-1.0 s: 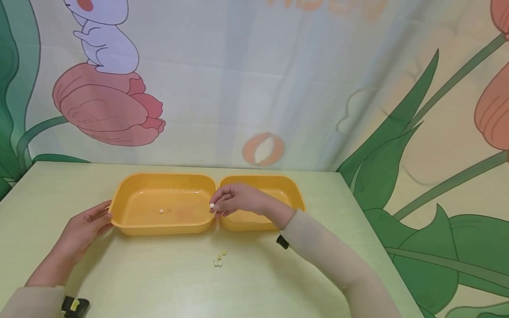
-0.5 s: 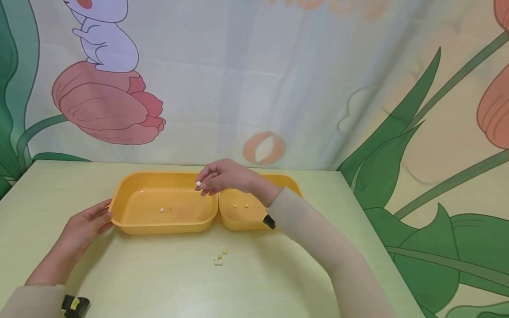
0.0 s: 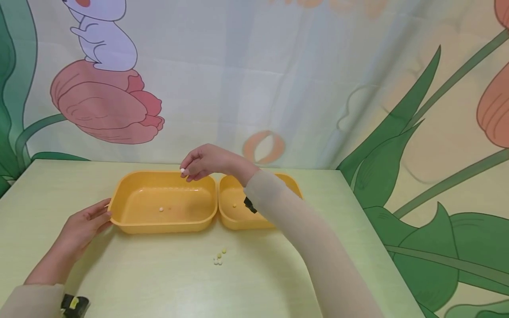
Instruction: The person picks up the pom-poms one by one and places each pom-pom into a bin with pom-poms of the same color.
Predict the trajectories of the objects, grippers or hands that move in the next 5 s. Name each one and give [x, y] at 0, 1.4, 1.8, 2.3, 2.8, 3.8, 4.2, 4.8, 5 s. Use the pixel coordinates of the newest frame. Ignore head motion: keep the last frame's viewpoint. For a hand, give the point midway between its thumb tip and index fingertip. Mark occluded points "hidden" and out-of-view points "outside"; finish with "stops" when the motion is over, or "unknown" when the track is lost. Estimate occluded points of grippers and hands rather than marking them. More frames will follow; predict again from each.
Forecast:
white pom-pom: [182, 170] [165, 188] [166, 196] [174, 197] [154, 199] stops
right hand: [190, 171] [173, 187] [177, 195] [183, 196] [182, 195] [174, 176] [176, 169] [187, 180] [194, 188]

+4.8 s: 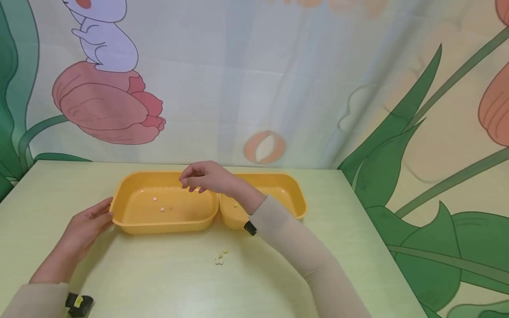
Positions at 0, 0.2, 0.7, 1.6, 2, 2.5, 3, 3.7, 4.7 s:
yellow pom-pom: [225, 251] [225, 251] [225, 251] [225, 251] [225, 251] [225, 251] [225, 251] [234, 246] [253, 213]
right hand: [188, 180] [195, 189] [215, 209] [231, 243] [231, 245] [229, 245] [229, 246] [236, 242] [254, 211]

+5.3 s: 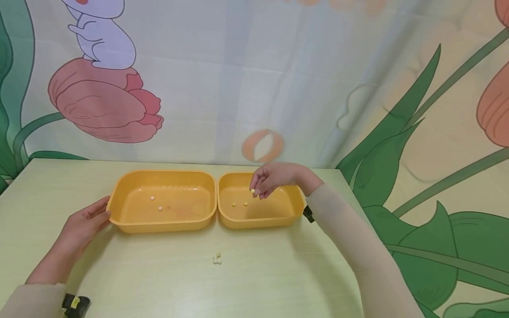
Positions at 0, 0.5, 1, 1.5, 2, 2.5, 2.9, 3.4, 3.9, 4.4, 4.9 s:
yellow pom-pom: [253, 190] [255, 189] [260, 195] [261, 200] stops
right hand: [255, 190] [257, 187] [260, 193] [261, 199] [260, 200] [262, 191] [261, 182] [255, 198] [238, 230] [226, 248] [225, 254]

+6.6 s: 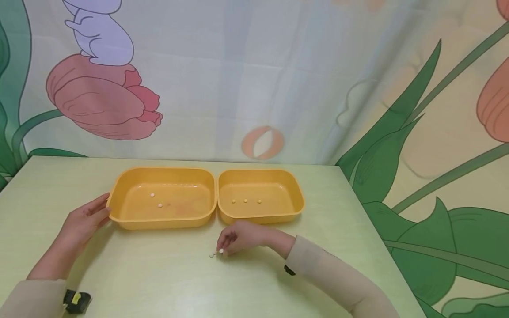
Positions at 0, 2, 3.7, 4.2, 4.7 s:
white pom-pom: [221, 251] [192, 175] [165, 188] [172, 194] [175, 196]
right hand: [225, 245] [197, 176] [171, 187] [179, 192] [182, 193]

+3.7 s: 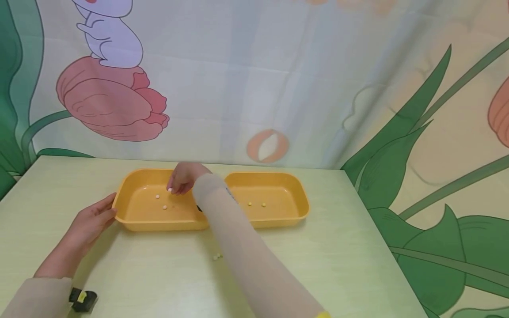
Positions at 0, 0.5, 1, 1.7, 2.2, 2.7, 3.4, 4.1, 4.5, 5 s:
white pom-pom: [170, 190] [177, 196] [180, 198] [176, 200] stops
right hand: [177, 189] [184, 194] [187, 195] [187, 190] [182, 182] [178, 175] [206, 212] [227, 243] [228, 248] [229, 248]

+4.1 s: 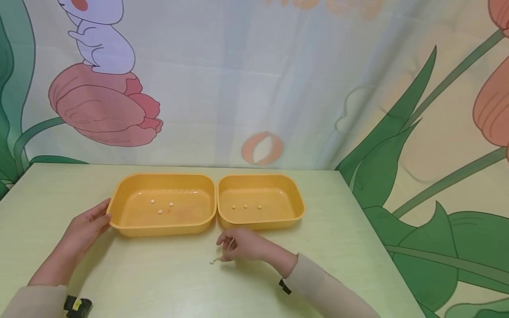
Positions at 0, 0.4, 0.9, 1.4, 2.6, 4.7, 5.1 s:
yellow pom-pom: [219, 258] [219, 258] [221, 256] [232, 243] [249, 186] [251, 198] [251, 198]
right hand: [222, 245] [224, 251] [225, 251] [234, 239] [252, 185] [254, 196] [255, 190]

